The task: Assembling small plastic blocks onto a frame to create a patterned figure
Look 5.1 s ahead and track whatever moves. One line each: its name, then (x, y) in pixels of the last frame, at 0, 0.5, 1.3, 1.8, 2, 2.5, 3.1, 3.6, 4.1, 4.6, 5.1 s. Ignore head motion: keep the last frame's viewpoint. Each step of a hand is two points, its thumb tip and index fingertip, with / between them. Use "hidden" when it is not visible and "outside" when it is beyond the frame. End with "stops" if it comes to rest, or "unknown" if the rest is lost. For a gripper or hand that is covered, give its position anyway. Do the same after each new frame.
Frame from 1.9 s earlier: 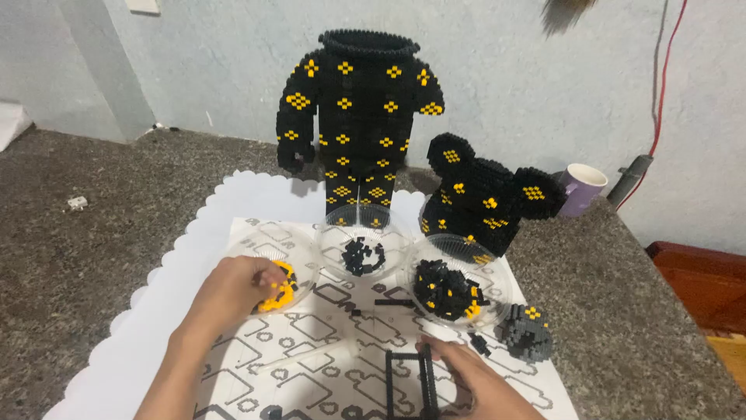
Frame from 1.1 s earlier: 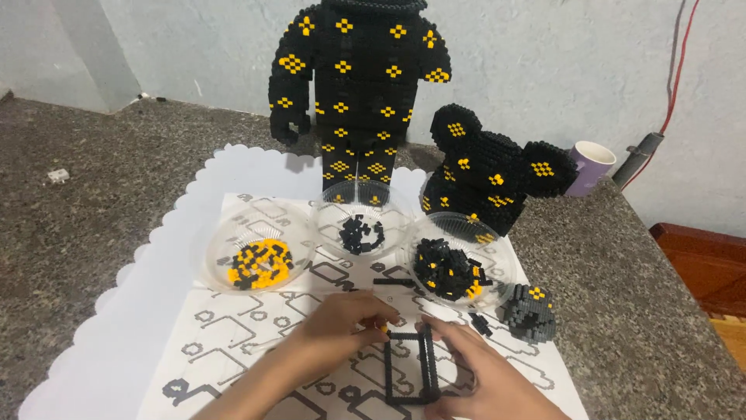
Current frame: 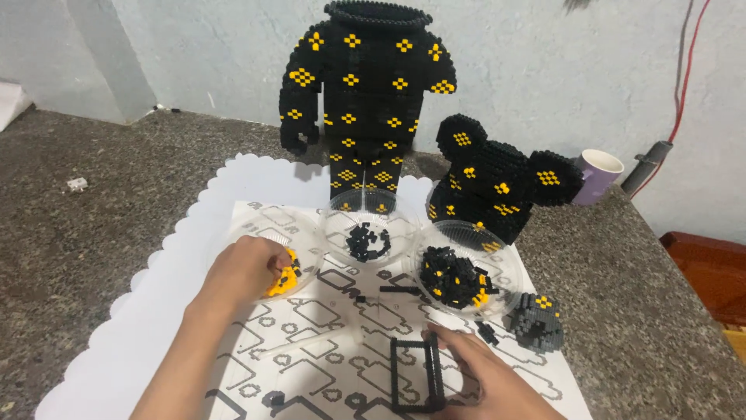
black rectangular block frame: (416, 373) (416, 372) (415, 373) (416, 374) (416, 375) (415, 375) (415, 377) (417, 377) (411, 356) stops
left hand: (257, 272)/(283, 271) (312, 257)/(321, 247) (386, 344)/(401, 328) (391, 345)/(404, 331) (390, 345)/(405, 333) (391, 349)/(402, 330) (391, 343)/(404, 327) (392, 348)/(399, 338) (374, 369)/(378, 363) (365, 365)/(375, 354) (371, 368)/(374, 371)
right hand: (436, 408)/(433, 328) outside/(434, 326) outside/(432, 327) outside/(432, 326) outside/(432, 326) outside/(431, 327) outside/(431, 326) outside/(433, 326) (443, 364)/(439, 326) (421, 385)/(421, 370) (422, 381)/(420, 371)

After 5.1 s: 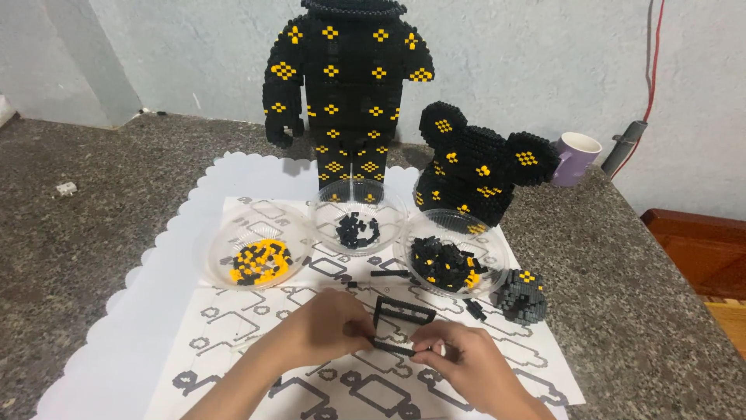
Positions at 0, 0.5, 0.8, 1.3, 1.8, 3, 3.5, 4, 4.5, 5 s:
translucent white plastic tool: hidden hidden hidden hidden hidden hidden (304, 332) (344, 346) (365, 344) (293, 333)
left hand: (364, 344)/(366, 348) (364, 344)/(371, 344) (366, 344)/(371, 345) (370, 346)/(373, 350) (372, 354)/(371, 349) (369, 349)/(370, 353) (310, 341)/(303, 316) (332, 357)/(342, 346) (336, 363)/(362, 350) (295, 341)/(301, 322)
right hand: (414, 355)/(412, 346) (413, 355)/(414, 348) (414, 355)/(415, 347) (423, 348)/(417, 342) (423, 351)/(417, 347) (381, 356)/(391, 333) (376, 360)/(385, 337) (373, 355)/(381, 327) (373, 359)/(381, 325) (383, 358)/(381, 324)

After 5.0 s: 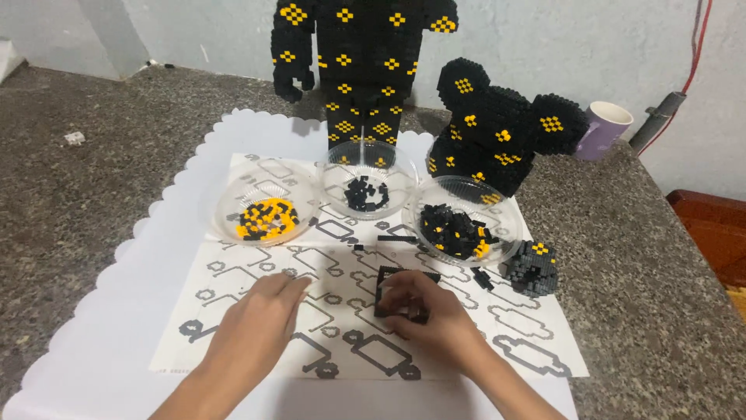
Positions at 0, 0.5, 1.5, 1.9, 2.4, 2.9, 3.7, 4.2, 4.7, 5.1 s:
translucent white plastic tool: (298, 292) (277, 308) stops
left hand: (300, 299)/(306, 281) (372, 314)/(379, 316) (384, 314)/(370, 317) (385, 310)/(381, 316) (381, 315)/(384, 305) (370, 315)/(383, 293) (376, 316)/(382, 308) (296, 197)/(305, 192) (254, 213)/(270, 221) (253, 207)/(271, 214)
right hand: (387, 321)/(387, 287) (388, 321)/(397, 294) (389, 322)/(403, 302) (400, 320)/(403, 304) (399, 321)/(403, 306) (394, 322)/(396, 307) stops

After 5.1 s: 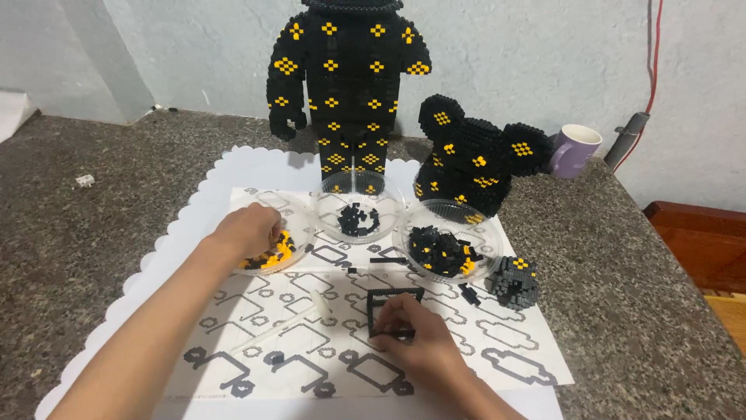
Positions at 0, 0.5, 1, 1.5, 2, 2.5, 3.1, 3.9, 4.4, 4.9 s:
left hand: (252, 237)/(269, 242) (262, 221)/(269, 213) (368, 298)/(369, 295) (362, 327)/(365, 315) (366, 324)/(368, 322) (365, 326)/(373, 322) (359, 331)/(374, 315) (368, 334)/(377, 308) (364, 334)/(380, 319) (370, 327)/(375, 317)
right hand: (375, 342)/(385, 323) (383, 342)/(383, 318) (374, 338)/(382, 323) (375, 337)/(387, 327) (377, 337)/(387, 326) (376, 338)/(388, 323) (381, 337)/(387, 321) (375, 339)/(387, 325) (367, 336)/(382, 313) (366, 333)/(382, 305)

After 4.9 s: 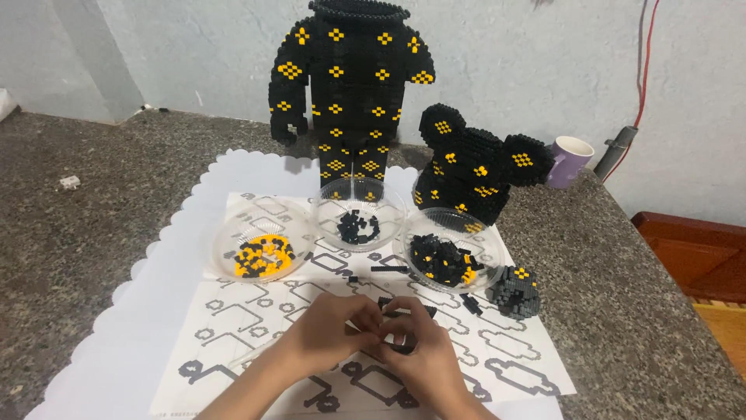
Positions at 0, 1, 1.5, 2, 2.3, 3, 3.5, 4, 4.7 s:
black rectangular block frame: (402, 323) (402, 324) (402, 326) (401, 325) (400, 324) (401, 322) (401, 324) (397, 326) (374, 351)
translucent white plastic tool: (256, 352) (256, 352) (256, 352) (310, 332) (357, 336) (376, 345) (382, 348) (242, 351) (265, 339)
left hand: (374, 340)/(380, 329) (374, 356)/(384, 326) (388, 360)/(383, 333) (313, 336)/(313, 329) (352, 343)/(358, 325) (369, 347)/(362, 369) (364, 361)/(380, 345) (329, 339)/(330, 319) (368, 315)/(376, 314)
right hand: (371, 345)/(386, 316) (389, 352)/(394, 327) (388, 356)/(394, 328) (374, 356)/(384, 332) (376, 354)/(387, 327) (376, 356)/(386, 326) (377, 356)/(385, 326) (389, 356)/(388, 334) (412, 313)/(406, 302)

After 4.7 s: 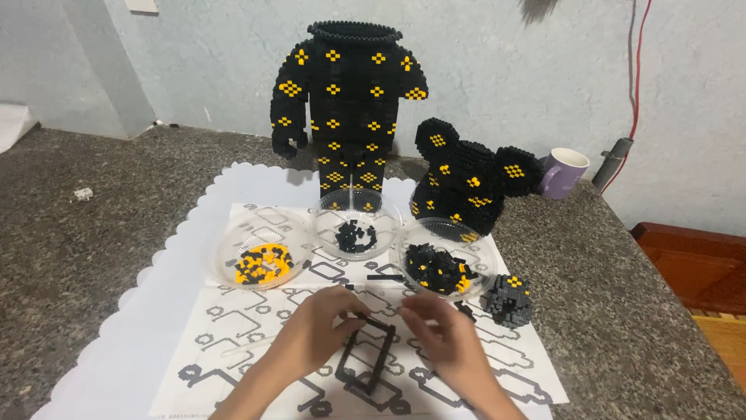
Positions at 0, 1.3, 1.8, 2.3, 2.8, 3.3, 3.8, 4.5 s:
black rectangular block frame: (365, 355) (372, 337) (377, 351) (378, 357) (378, 361) (378, 363) (375, 363) (381, 355)
left hand: (360, 320)/(368, 319) (378, 327)/(378, 315) (383, 330)/(382, 318) stops
right hand: (402, 317)/(397, 308) (387, 353)/(385, 316) (402, 332)/(393, 320) (404, 338)/(393, 323) (400, 342)/(390, 330) (397, 344)/(386, 337) (396, 344)/(390, 341) (399, 339)/(393, 327)

